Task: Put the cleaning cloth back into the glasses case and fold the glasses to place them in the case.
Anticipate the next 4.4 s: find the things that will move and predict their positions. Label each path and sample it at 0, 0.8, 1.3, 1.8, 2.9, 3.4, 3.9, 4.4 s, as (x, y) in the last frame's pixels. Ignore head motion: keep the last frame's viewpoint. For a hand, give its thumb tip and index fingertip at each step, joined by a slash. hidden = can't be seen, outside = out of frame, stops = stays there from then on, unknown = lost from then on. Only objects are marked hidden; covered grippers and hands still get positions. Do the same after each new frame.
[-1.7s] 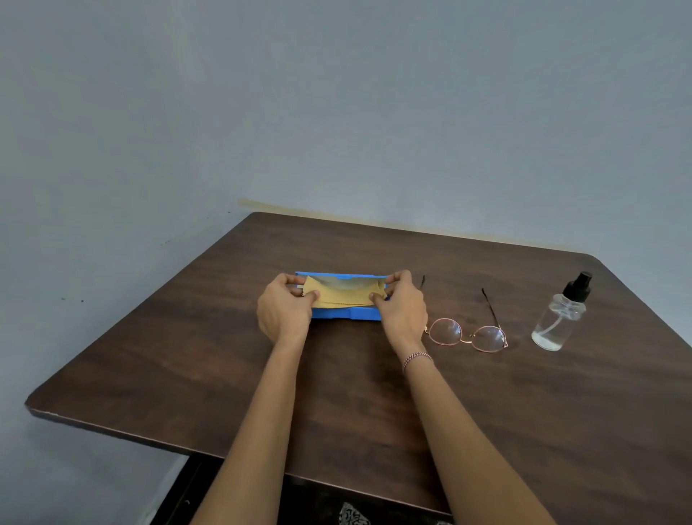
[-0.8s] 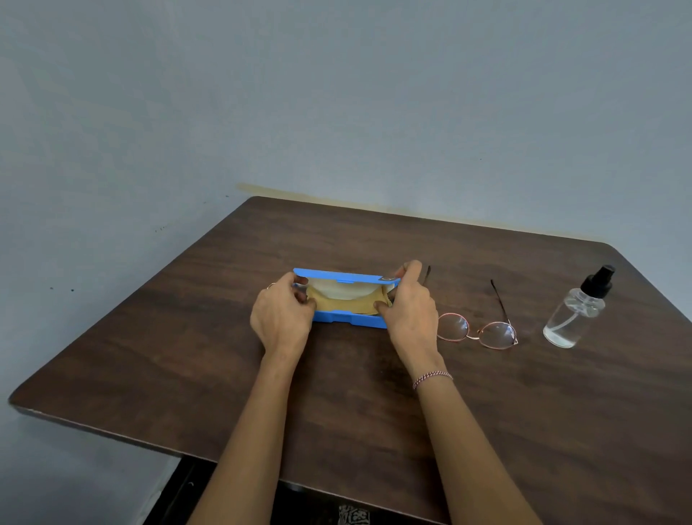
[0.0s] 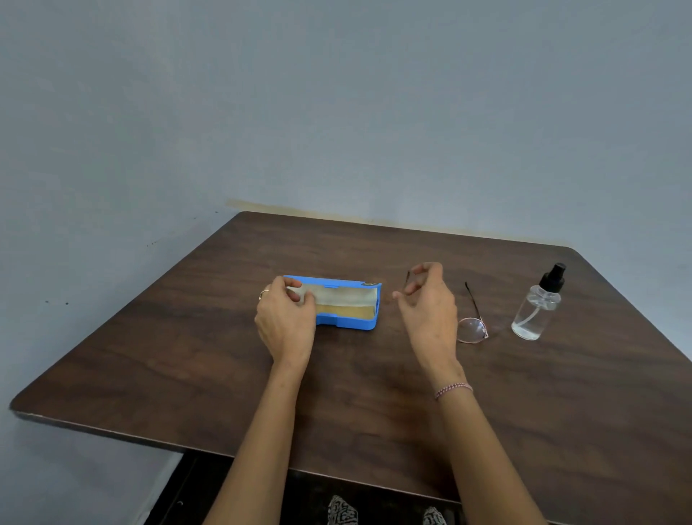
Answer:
round metal-frame glasses: (465, 328) (452, 329) (456, 329) (469, 321) (452, 354) (400, 338) (344, 323) (335, 304)
left hand: (304, 292)/(298, 286) (400, 312)/(398, 308) (412, 321)/(411, 312) (422, 310)/(417, 294) (396, 323)/(403, 318) (346, 315)/(344, 307) (299, 314)/(299, 305) (295, 285)/(293, 281)
right hand: (398, 293)/(413, 270) (487, 325)/(489, 326) (490, 324)/(491, 321) (502, 322)/(510, 307) (492, 338)/(477, 335) (428, 333)/(428, 322) (374, 322)/(378, 304) (367, 305)/(369, 296)

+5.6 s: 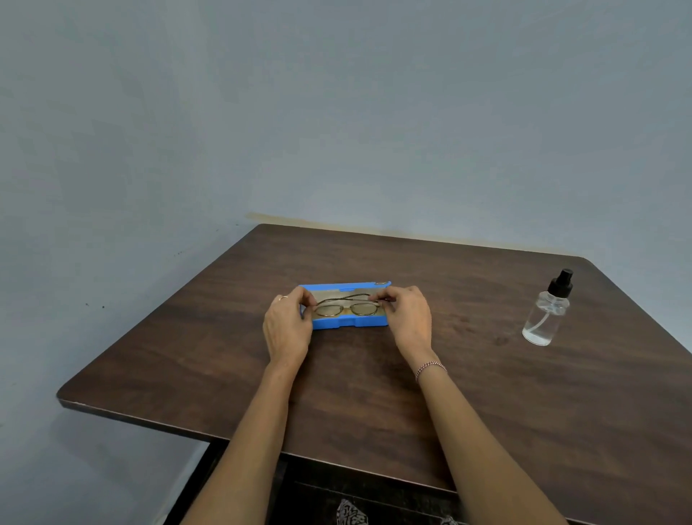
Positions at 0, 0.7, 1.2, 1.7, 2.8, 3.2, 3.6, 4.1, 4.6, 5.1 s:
blue glasses case: (346, 307) (346, 307) (346, 307) (369, 308) (421, 318) (419, 319) (418, 320) (416, 321) (411, 319) (405, 317)
round metal-frame glasses: (347, 307) (348, 306) (361, 310) (361, 310) (361, 310) hidden hidden hidden hidden hidden
left hand: (309, 308)/(314, 303) (314, 305)/(311, 289) (303, 305)/(298, 293) (320, 308)/(314, 298) (400, 303)/(391, 281) (395, 306)/(389, 291) (395, 306)/(389, 298) (395, 314)/(389, 300) (395, 318)/(370, 292) (380, 310)/(353, 293)
right hand: (386, 298)/(372, 293) (386, 303)/(378, 290) (402, 294)/(395, 287) (414, 309)/(416, 307) (437, 312)/(442, 291) (443, 314)/(442, 303) (440, 313)/(443, 301) (438, 321)/(453, 299) (436, 326)/(459, 301) (441, 319)/(459, 299)

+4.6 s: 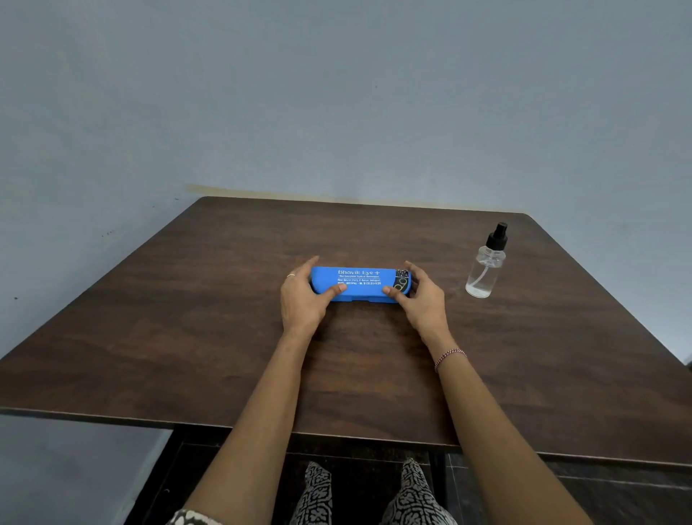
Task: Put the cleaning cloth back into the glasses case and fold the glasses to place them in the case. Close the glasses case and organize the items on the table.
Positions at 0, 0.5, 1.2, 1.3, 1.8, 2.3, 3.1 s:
clear spray bottle with black nozzle: (488, 263) (488, 263) (488, 263) (488, 263) (494, 262) (479, 261) (461, 264)
left hand: (343, 283)/(318, 259) (327, 276)/(301, 262) (410, 242)/(386, 208) (443, 246)/(422, 209) (482, 262)/(490, 225) (469, 265)/(476, 224) (456, 264)/(454, 226)
right hand: (384, 288)/(407, 262) (389, 280)/(406, 260) (455, 241)/(472, 210) (481, 240)/(502, 209) (502, 269)/(510, 226) (488, 274)/(494, 240) (470, 278)/(478, 242)

